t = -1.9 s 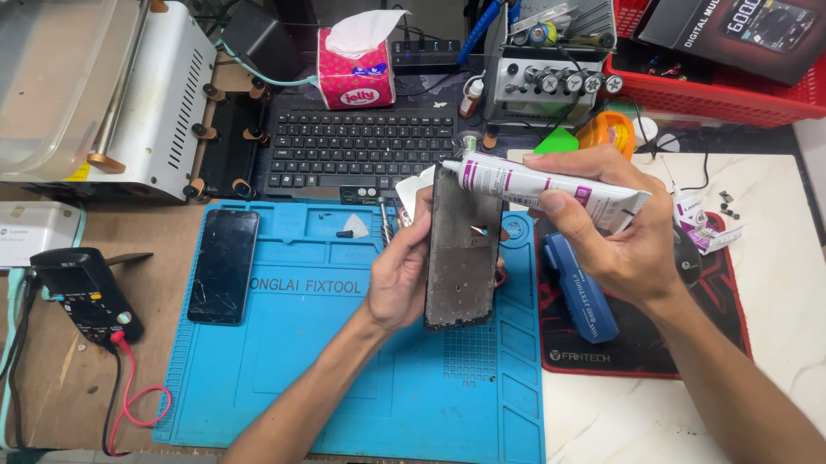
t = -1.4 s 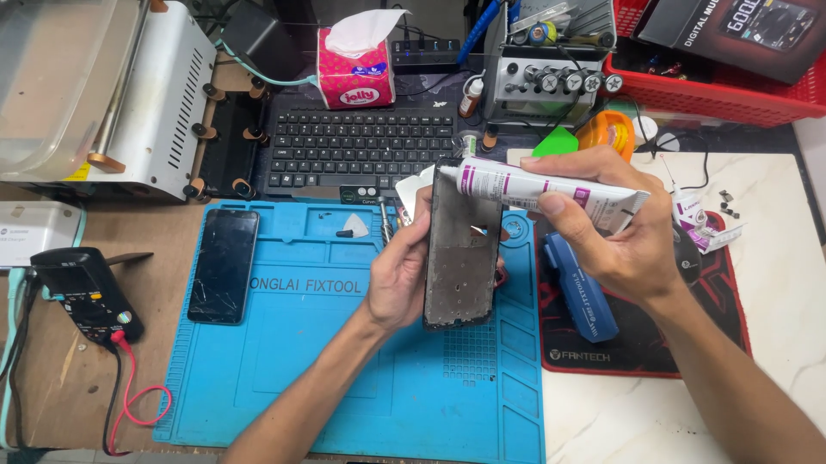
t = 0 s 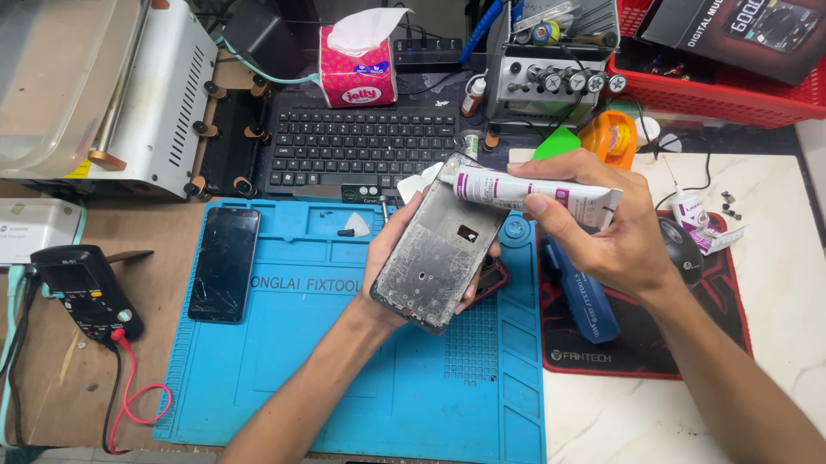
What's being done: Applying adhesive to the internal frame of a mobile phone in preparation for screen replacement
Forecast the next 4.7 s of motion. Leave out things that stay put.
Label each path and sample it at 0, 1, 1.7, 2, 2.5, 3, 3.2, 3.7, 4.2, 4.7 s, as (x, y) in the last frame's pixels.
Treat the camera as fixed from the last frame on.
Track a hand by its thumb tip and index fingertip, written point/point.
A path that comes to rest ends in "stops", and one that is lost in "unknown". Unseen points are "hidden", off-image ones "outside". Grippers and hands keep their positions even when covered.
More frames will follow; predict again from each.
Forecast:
white and purple adhesive tube: (532, 195) (539, 187) (543, 176) (543, 178) (543, 179) (539, 182) stops
right hand: (531, 200)/(520, 172) (539, 191)/(526, 165) (542, 178)/(529, 155) (540, 183)/(527, 157) (540, 181)/(528, 157) (537, 188)/(525, 162) stops

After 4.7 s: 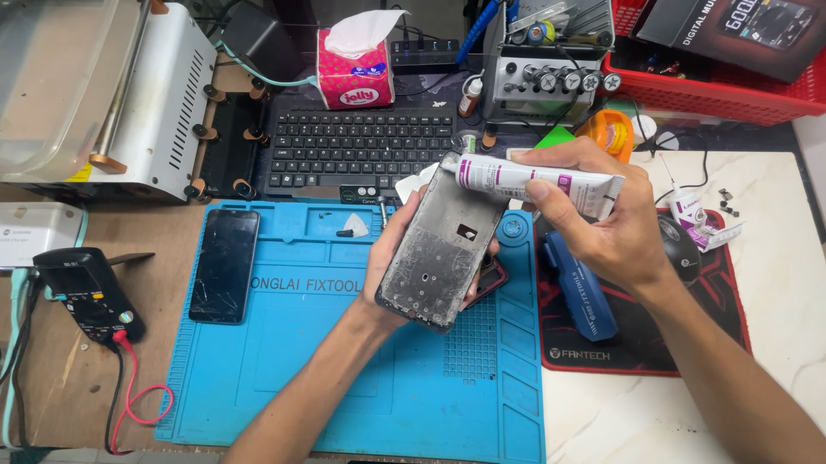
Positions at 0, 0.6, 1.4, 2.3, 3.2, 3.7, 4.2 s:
gray metal phone frame: (444, 244) (442, 242) (442, 242) (558, 199) (554, 250) (557, 255) (563, 254)
white and purple adhesive tube: (534, 183) (529, 189) (531, 183) (700, 131) (630, 277) stops
left hand: (418, 192)/(496, 214) (417, 192)/(497, 214) (414, 192)/(495, 217) (534, 148)/(604, 172) (549, 208)/(585, 211) (554, 211)/(588, 216) (557, 200)/(599, 214)
right hand: (534, 188)/(522, 162) (529, 194)/(517, 168) (531, 189)/(517, 160) (686, 138)/(688, 100) (631, 286)/(629, 260) (626, 283)/(622, 256) (630, 278)/(627, 251)

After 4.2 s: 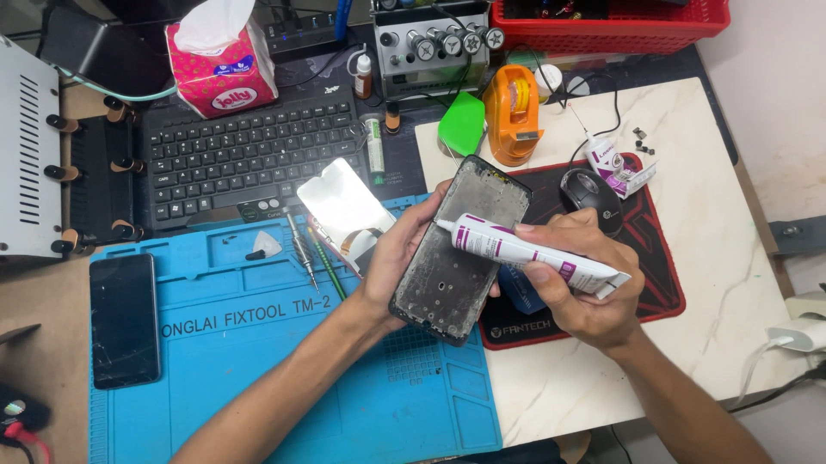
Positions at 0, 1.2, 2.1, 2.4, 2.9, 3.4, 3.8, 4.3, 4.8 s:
white and purple adhesive tube: (533, 256) (560, 227) (558, 229) (557, 232) (556, 234) (556, 235) (557, 235) (553, 239) (552, 241)
left hand: (441, 192)/(493, 196) (439, 197)/(485, 183) stops
right hand: (532, 263)/(525, 234) (569, 226)/(568, 202) (569, 231)/(565, 207) (567, 235)/(565, 210) (558, 242)/(555, 214) (568, 237)/(563, 212) (567, 239)/(566, 213) (566, 241)/(560, 213) (561, 244)/(555, 218)

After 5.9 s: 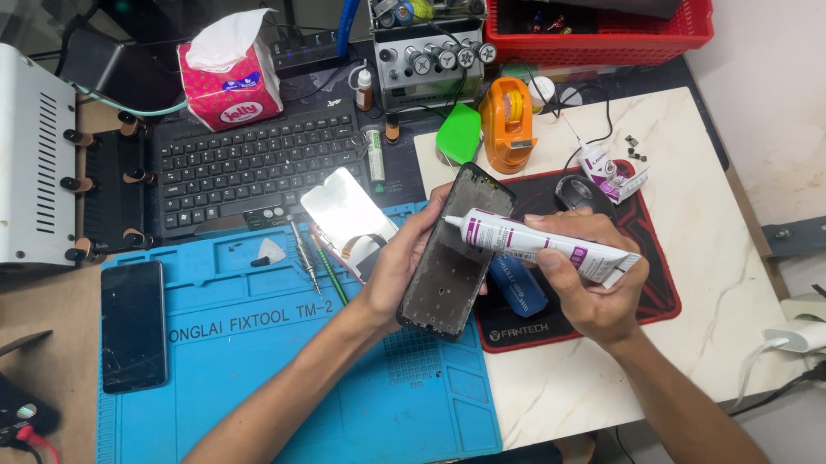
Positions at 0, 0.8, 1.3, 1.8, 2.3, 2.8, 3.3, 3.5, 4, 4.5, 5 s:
gray metal phone frame: (456, 250) (455, 250) (456, 250) (455, 250) (432, 238) (388, 214) (387, 209) (381, 209) stops
white and purple adhesive tube: (543, 246) (542, 249) (540, 249) (543, 246) (550, 234) (451, 227) (417, 268) (415, 270) (415, 265) (415, 259) (422, 247)
left hand: (437, 203)/(480, 186) (433, 204)/(480, 186) (435, 202)/(481, 185) (436, 203)/(481, 185) (419, 185)/(463, 194) (361, 159)/(417, 174) (349, 159)/(405, 162) (344, 159)/(417, 166) (343, 161)/(409, 163) (341, 161)/(410, 158) (337, 158)/(405, 150)
right hand: (551, 247)/(543, 222) (546, 251)/(536, 225) (545, 253)/(535, 225) (551, 249)/(543, 224) (556, 242)/(544, 213) (450, 237)/(435, 200) (415, 282)/(396, 249) (414, 283)/(394, 251) (412, 276)/(396, 247) (415, 272)/(397, 244) (420, 258)/(404, 227)

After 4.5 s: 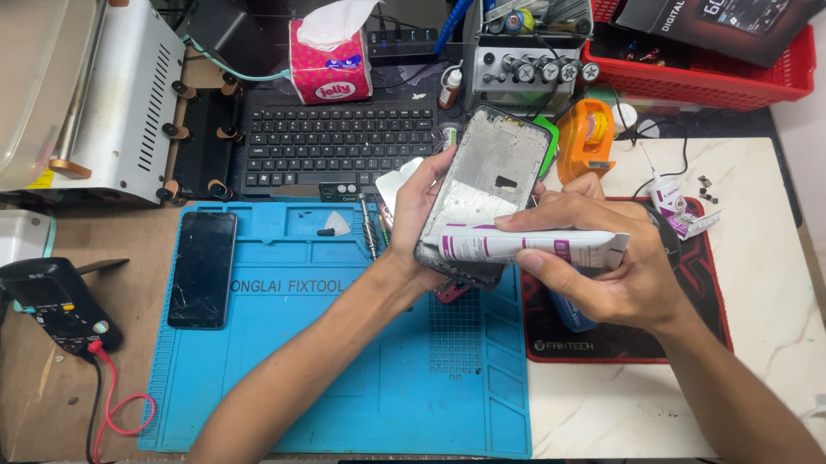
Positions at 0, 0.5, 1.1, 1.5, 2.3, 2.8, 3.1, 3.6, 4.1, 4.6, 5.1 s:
gray metal phone frame: (483, 196) (480, 195) (497, 235) (471, 184) (468, 184) (465, 183) (465, 184) (477, 191) stops
white and purple adhesive tube: (527, 246) (535, 236) (727, 99) (571, 179) (544, 186) (552, 187) (569, 185) (562, 185) (549, 189) (548, 191) (545, 196)
left hand: (457, 146)/(523, 154) (455, 143)/(521, 146) (465, 163)/(564, 179) (428, 126)/(510, 142) (427, 137)/(486, 129) (424, 143)/(453, 124) (441, 128)/(509, 144) (448, 133)/(513, 136) stops
right hand: (525, 258)/(510, 229) (532, 246)/(520, 215) (788, 135)/(773, 73) (581, 223)/(581, 169) (549, 228)/(547, 182) (558, 233)/(557, 187) (575, 205)/(575, 153) (564, 185)/(555, 159) (551, 194)/(543, 168) (548, 197)/(540, 171) (544, 200)/(536, 177)

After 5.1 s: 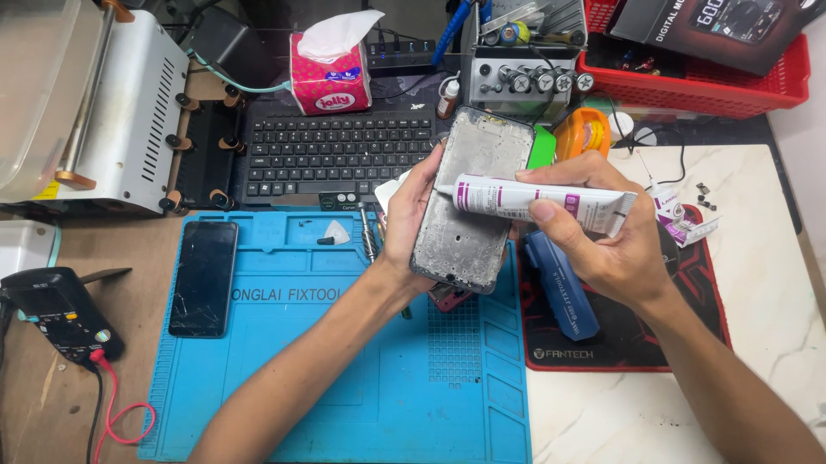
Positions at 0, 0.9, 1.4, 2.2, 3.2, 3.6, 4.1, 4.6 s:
white and purple adhesive tube: (537, 202) (533, 202) (532, 206) (529, 207) (525, 216) (522, 224) stops
right hand: (536, 206)/(528, 183) (533, 206)/(526, 181) (533, 211)/(524, 185) (530, 211)/(520, 186) (527, 223)/(518, 197) (526, 231)/(514, 205) stops

